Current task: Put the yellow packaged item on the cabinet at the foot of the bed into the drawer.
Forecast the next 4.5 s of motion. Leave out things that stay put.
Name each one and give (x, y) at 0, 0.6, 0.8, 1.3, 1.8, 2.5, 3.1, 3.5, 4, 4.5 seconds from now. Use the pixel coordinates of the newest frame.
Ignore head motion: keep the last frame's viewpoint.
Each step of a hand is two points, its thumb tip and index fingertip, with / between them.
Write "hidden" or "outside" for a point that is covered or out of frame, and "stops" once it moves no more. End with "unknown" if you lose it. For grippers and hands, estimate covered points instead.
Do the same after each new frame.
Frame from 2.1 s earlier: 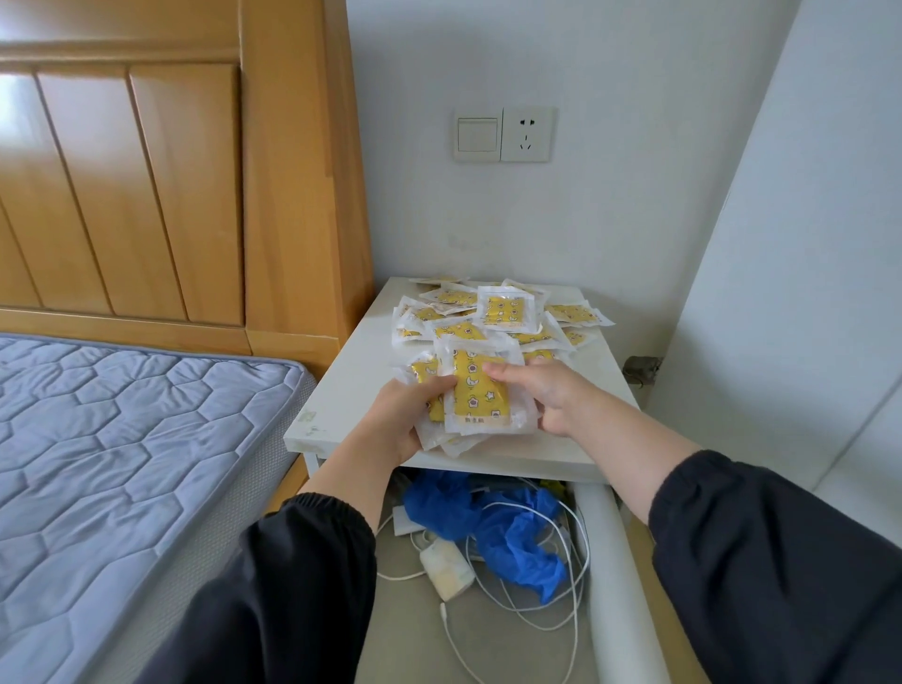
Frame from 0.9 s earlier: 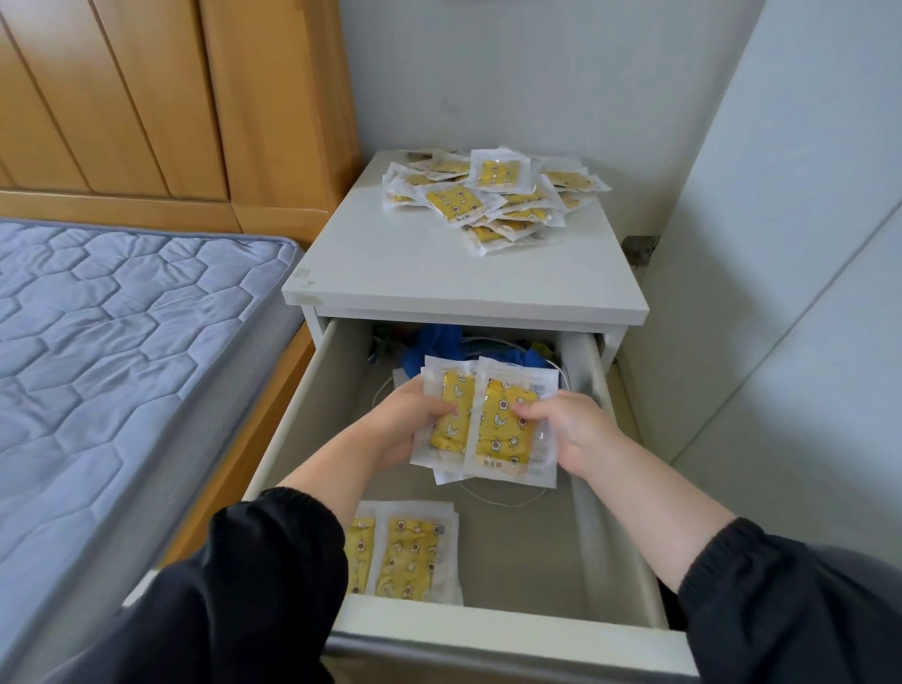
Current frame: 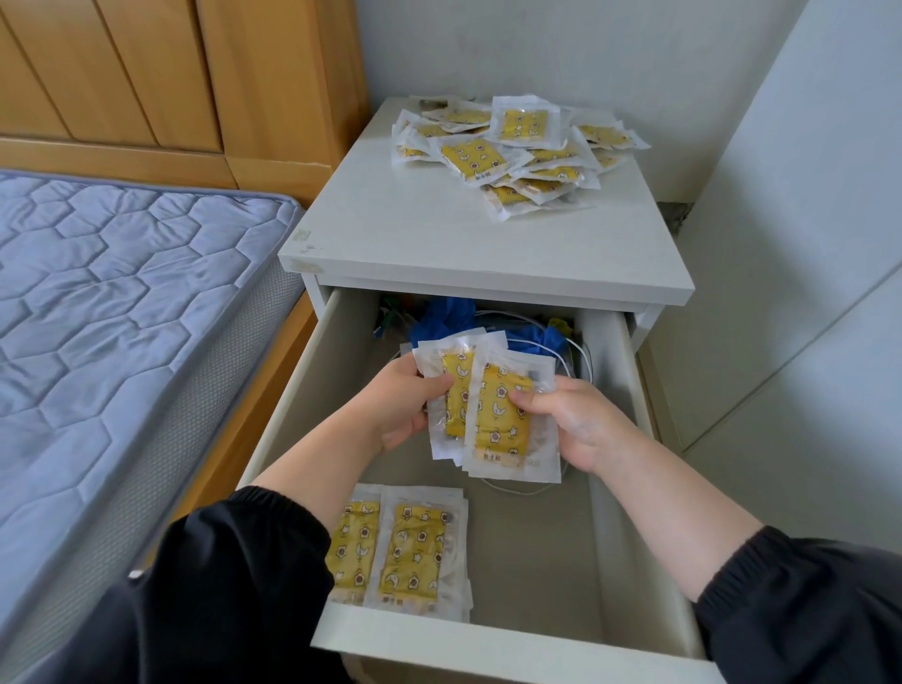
yellow packets in white wrappers: (457, 394) (451, 441) (414, 452) (347, 528) (349, 535) (337, 546) stops
yellow packets in white wrappers: (506, 415) (518, 440) (511, 447) (471, 492) (468, 511) (415, 552) (417, 555) (406, 561) stops
left hand: (454, 379)/(463, 365) (436, 417)/(439, 411) (404, 423)/(406, 420) (345, 484)/(353, 479) (353, 513)/(382, 467) (339, 540)/(372, 496) (407, 484)/(422, 466) (394, 538)/(427, 481) (405, 535)/(427, 486) (411, 540)/(427, 488)
right hand: (507, 400)/(499, 385) (514, 424)/(511, 411) (511, 427)/(507, 417) (470, 473)/(483, 463) (472, 494)/(483, 479) (418, 537)/(451, 504) (412, 567)/(436, 527) (437, 571)/(430, 548) (423, 567)/(421, 546) (425, 568)/(432, 543)

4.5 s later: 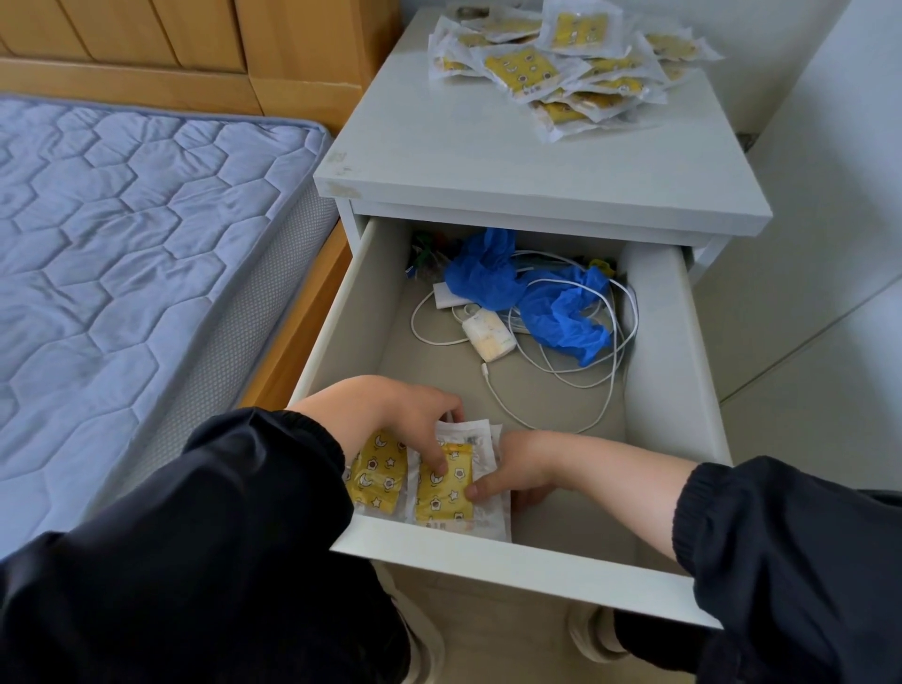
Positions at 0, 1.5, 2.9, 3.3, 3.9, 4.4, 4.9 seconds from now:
yellow packets in white wrappers: (581, 30) (581, 30) (580, 20) (549, 59) (532, 73) (506, 78) (504, 92)
left hand: (448, 470)/(463, 424) (512, 277)/(528, 259) (505, 84)/(498, 51) (504, 78)/(490, 53) (504, 87)/(481, 53) (446, 79)/(447, 45) (445, 64)/(456, 4)
right hand: (462, 497)/(467, 476) (580, 272)/(566, 273) (556, 41)/(577, 4) (548, 104)/(551, 65) (566, 90)/(552, 67) (559, 71)/(585, 20) (529, 112)/(571, 24)

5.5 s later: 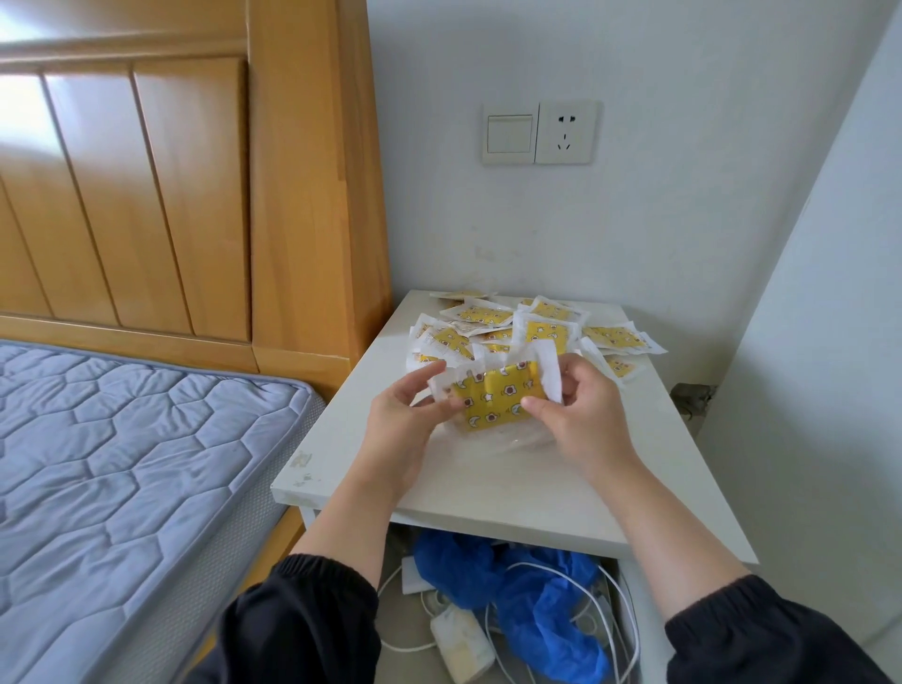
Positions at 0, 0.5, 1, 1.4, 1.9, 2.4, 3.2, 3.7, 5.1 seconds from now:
yellow packets in white wrappers: (496, 394) (500, 414) (423, 368) (421, 373) (429, 377) (441, 383) (460, 393) (465, 404) (467, 410)
yellow packets in white wrappers: (547, 334) (547, 334) (545, 339) (547, 350) (551, 377) (539, 387) (549, 386) (595, 431) (587, 438)
left hand: (463, 398)/(449, 364) (478, 414)/(494, 404) (438, 394)/(424, 363) (431, 393)/(416, 356) (424, 388)/(416, 358) (430, 395)/(425, 363) (442, 408)/(432, 371) (444, 419)/(431, 379) (446, 424)/(435, 377)
right hand: (521, 398)/(529, 375) (522, 396)/(524, 361) (555, 363)/(563, 332) (553, 358)/(552, 355) (537, 376)/(543, 350) (514, 395)/(564, 384) (545, 380)/(557, 362) (590, 437)/(616, 411) (560, 450)/(602, 424)

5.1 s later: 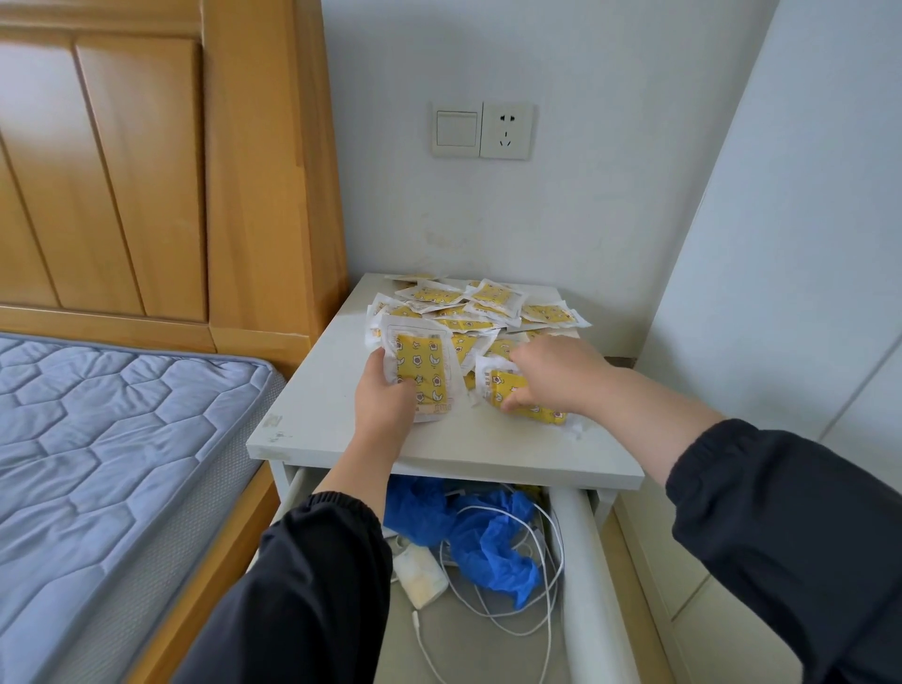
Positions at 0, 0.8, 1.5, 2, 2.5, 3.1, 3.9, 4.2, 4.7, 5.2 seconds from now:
yellow packets in white wrappers: (421, 371) (489, 464) (478, 666) outside outside outside outside outside stops
yellow packets in white wrappers: (520, 391) (595, 475) (579, 640) (586, 637) (590, 632) (588, 632) (590, 625) (594, 617) (564, 608) (521, 637)
left hand: (403, 385)/(392, 346) (467, 480)/(467, 432) (461, 639)/(462, 638) outside/(493, 673) outside outside outside (546, 659)/(544, 622) (527, 618)/(535, 607) (495, 642)/(489, 617)
right hand: (499, 402)/(533, 379) (563, 460)/(567, 452) (565, 606)/(598, 619) (564, 607)/(587, 606) (569, 602)/(591, 604) (565, 598)/(588, 598) (569, 597)/(582, 590) (572, 589)/(581, 576) (574, 579)/(590, 542) (521, 621)/(530, 591)

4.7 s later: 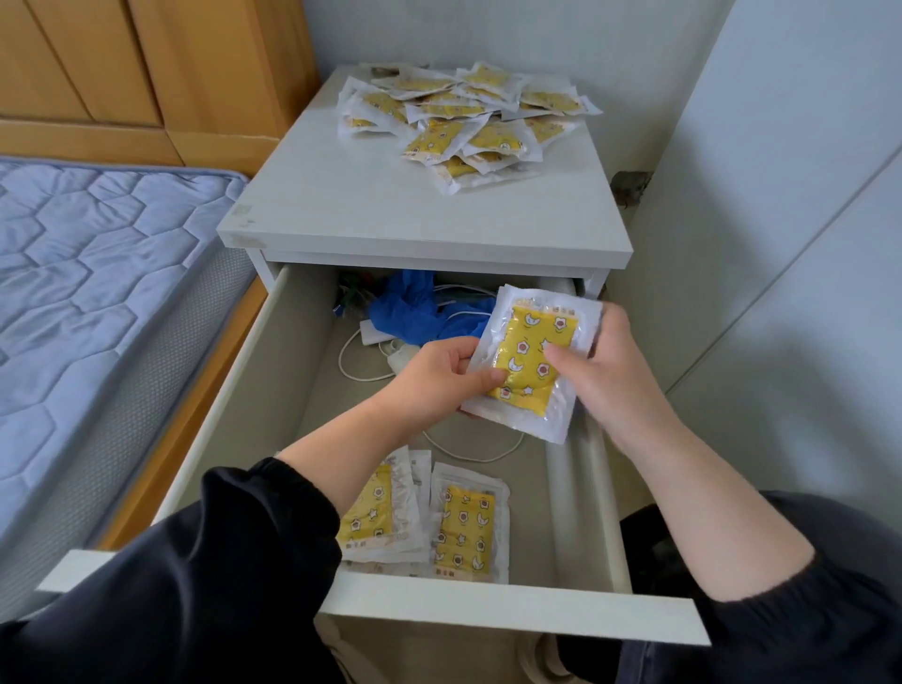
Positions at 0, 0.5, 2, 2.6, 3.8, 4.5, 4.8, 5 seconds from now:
yellow packets in white wrappers: (534, 360) (494, 389) (511, 529) (511, 529) hidden hidden hidden hidden
yellow packets in white wrappers: (438, 137) (438, 137) (438, 137) (438, 137) (423, 155) (431, 170) (444, 160) (444, 164)
left hand: (502, 376)/(509, 369) (474, 399)/(470, 384) (423, 438)/(431, 416) (434, 238)/(454, 207) (403, 148)/(402, 126) (417, 179)/(393, 127) (370, 163)/(384, 130) (382, 150)/(386, 130)
right hand: (548, 341)/(568, 313) (497, 382)/(507, 360) (484, 437)/(483, 433) (527, 248)/(512, 217) (512, 163)/(505, 137) (487, 160)/(481, 119) (498, 175)/(466, 126) (483, 149)/(489, 124)

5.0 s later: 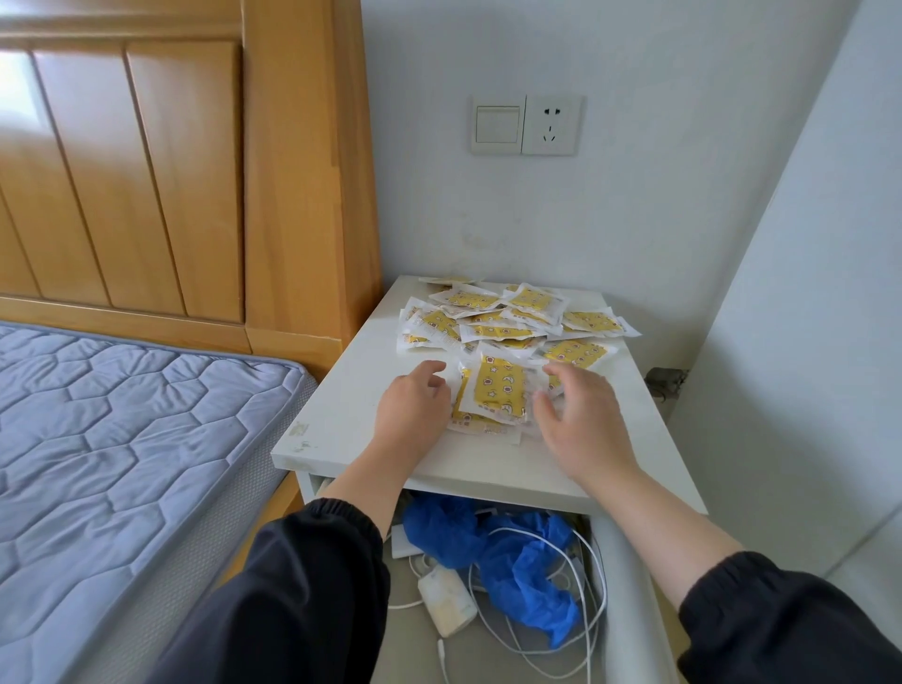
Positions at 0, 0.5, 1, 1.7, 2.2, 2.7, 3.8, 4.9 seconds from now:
yellow packets in white wrappers: (496, 389) (478, 388) (463, 383) (414, 354) (426, 351) (426, 356) (456, 383) (438, 663)
yellow packets in white wrappers: (533, 302) (533, 302) (533, 302) (533, 301) (511, 301) (508, 324) (541, 376) outside
left hand: (439, 377)/(443, 355) (438, 364)/(438, 352) (466, 378)/(459, 367) (405, 361)/(405, 340) (416, 354)/(415, 331) (414, 355)/(415, 336) (441, 370)/(441, 351) (425, 622)/(433, 604)
right hand: (537, 387)/(541, 361) (496, 421)/(495, 393) (509, 411)/(505, 379) (533, 318)/(554, 297) (528, 318)/(521, 319) (560, 339)/(548, 341) (526, 373)/(556, 350) outside

